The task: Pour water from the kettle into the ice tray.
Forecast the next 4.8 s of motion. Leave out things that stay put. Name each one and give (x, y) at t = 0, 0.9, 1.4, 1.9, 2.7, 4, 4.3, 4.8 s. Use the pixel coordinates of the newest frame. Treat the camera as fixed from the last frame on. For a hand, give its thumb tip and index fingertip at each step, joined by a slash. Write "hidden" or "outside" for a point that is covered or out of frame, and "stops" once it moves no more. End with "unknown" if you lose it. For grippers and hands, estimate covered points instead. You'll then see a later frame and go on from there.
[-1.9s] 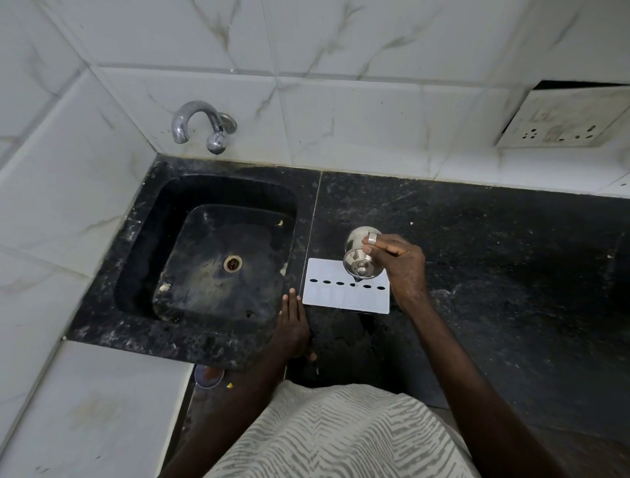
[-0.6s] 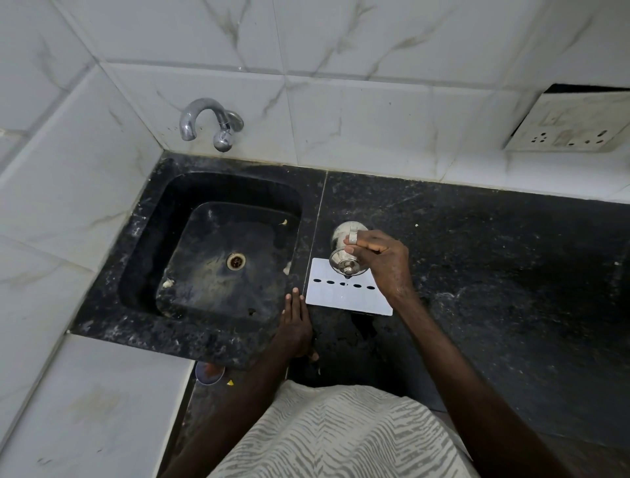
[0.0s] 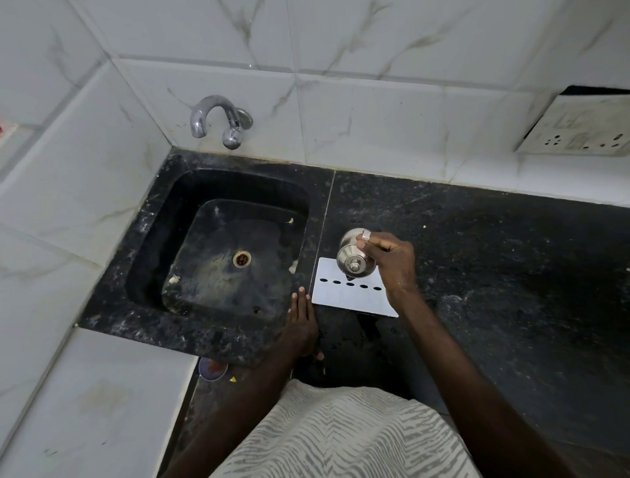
small steel kettle: (355, 253) (336, 246) (336, 246) (319, 245) (319, 244) (377, 241) (383, 236) (380, 236)
right hand: (359, 246)/(363, 236) (336, 252)/(337, 239) (339, 240)/(341, 231) (319, 247)/(320, 237) (318, 250)/(318, 240) (385, 223)/(387, 228) (391, 216)/(391, 221) (409, 241)/(406, 246)

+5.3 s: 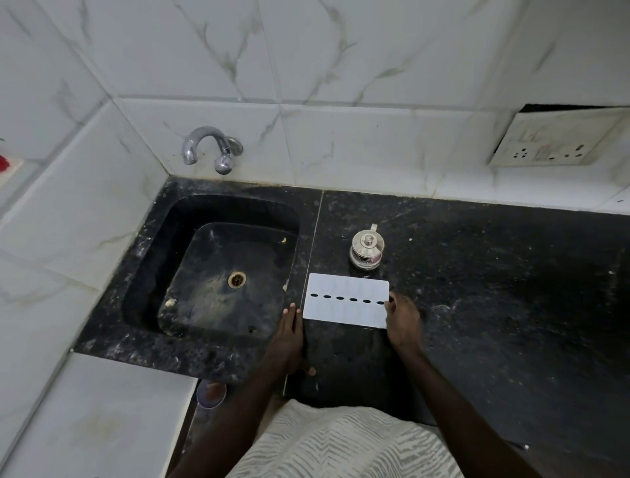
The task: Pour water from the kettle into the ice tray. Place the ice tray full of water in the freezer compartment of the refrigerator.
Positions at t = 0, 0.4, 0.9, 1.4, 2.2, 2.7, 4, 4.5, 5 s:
white ice tray: (346, 301) (343, 305) (329, 326) (320, 330) (239, 325) (159, 371) outside outside outside
left hand: (316, 371)/(293, 309) (300, 315)/(296, 297) (283, 325)/(288, 325) (277, 328)/(279, 337) (166, 321)/(181, 327) (59, 390)/(75, 394) outside outside outside
right hand: (388, 305)/(389, 297) (382, 323)/(384, 302) (372, 340)/(362, 318) (364, 341)/(361, 315) (273, 307)/(271, 304) (187, 343)/(186, 340) outside outside outside

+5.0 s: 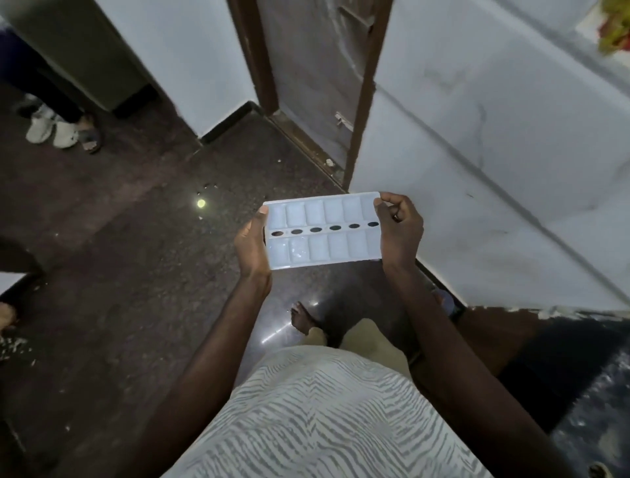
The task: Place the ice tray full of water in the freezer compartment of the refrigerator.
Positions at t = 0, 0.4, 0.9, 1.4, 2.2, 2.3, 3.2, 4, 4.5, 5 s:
white ice tray: (324, 230) (295, 218) (302, 216) (279, 248) (119, 399) (88, 421) outside outside outside outside
left hand: (267, 211)/(279, 218) (235, 219)/(247, 225) (244, 235)/(257, 237) (227, 291)/(240, 285) outside/(102, 464) outside outside outside outside outside
right hand: (379, 202)/(380, 199) (337, 174)/(335, 172) (330, 160)/(327, 158) (288, 185)/(284, 184) (89, 334)/(88, 336) (47, 357)/(47, 360) outside outside outside outside

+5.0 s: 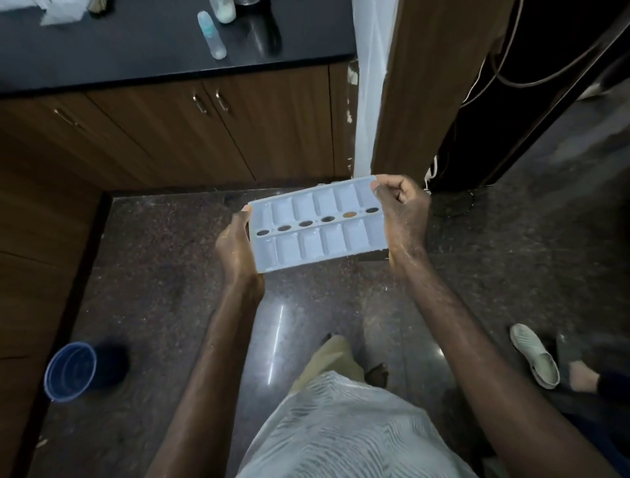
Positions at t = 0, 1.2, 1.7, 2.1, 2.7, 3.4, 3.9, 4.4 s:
white ice tray: (317, 224) (524, 140) (624, 114) outside outside outside outside outside
left hand: (252, 211)/(268, 215) (470, 127)/(468, 138) (573, 100)/(563, 116) (628, 72)/outside outside outside outside outside
right hand: (378, 187)/(377, 183) (578, 105)/(574, 105) outside outside outside outside outside outside

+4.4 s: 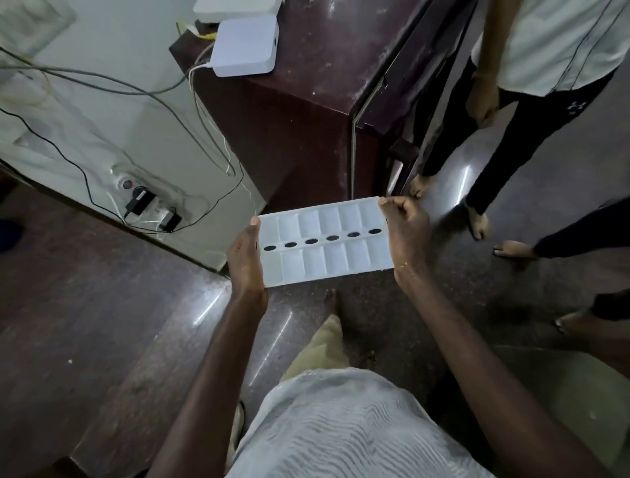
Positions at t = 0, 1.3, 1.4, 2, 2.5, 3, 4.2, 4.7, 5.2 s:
white ice tray: (325, 241) (322, 213) (322, 207) (345, 193) (382, 203) (382, 211) (404, 196) (429, 197) (455, 192)
maroon refrigerator door: (418, 94) (418, 94) (418, 94) (418, 94) (418, 94) (418, 94) (460, 66) (462, 61) (473, 61)
left hand: (256, 218)/(271, 225) (262, 196)/(276, 200) (261, 191)/(275, 195) (282, 181)/(293, 187) (322, 205)/(330, 210) (323, 220)/(336, 221) (364, 221)/(375, 220) (395, 228)/(405, 226) (423, 221)/(425, 221)
right hand: (382, 198)/(379, 204) (378, 170)/(375, 174) (375, 163)/(372, 166) (390, 145)/(387, 149) (420, 145)/(416, 149) (418, 130)/(411, 144) (386, 77)/(381, 72) (384, 80)/(383, 87) (383, 83)/(384, 88)

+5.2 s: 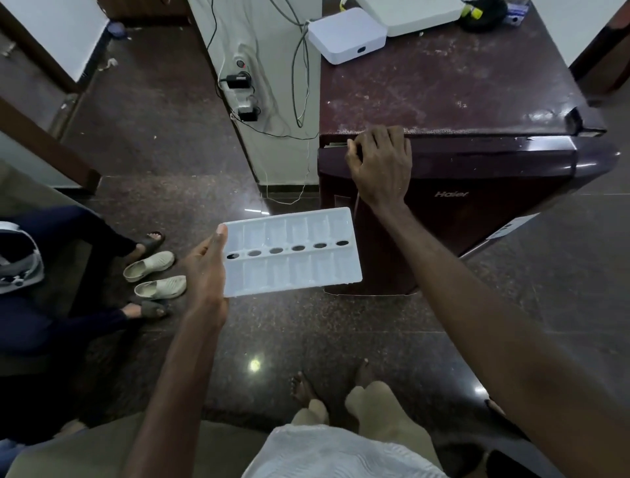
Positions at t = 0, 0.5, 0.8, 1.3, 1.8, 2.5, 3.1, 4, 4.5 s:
white ice tray: (290, 251) (321, 282) (333, 295) (329, 331) (327, 381) (377, 392) (415, 342) (458, 256) (431, 199)
maroon refrigerator door: (453, 207) (450, 205) (448, 202) (449, 218) (458, 239) (483, 244) (502, 277) (567, 298) (567, 298)
left hand: (226, 224)/(239, 234) (256, 261)/(269, 270) (267, 282)/(279, 286) (252, 312)/(268, 317) (240, 361)/(256, 370) (295, 363)/(308, 373) (342, 314)/(350, 317) (386, 226)/(396, 242) (383, 179)/(379, 196)
right hand: (357, 139)/(364, 147) (347, 150)/(366, 148) (343, 154)/(368, 146) (350, 189)/(373, 184) (382, 229)/(395, 240) (451, 292)/(461, 269) (508, 338)/(518, 296) (539, 251)/(538, 285) (489, 198)/(475, 200)

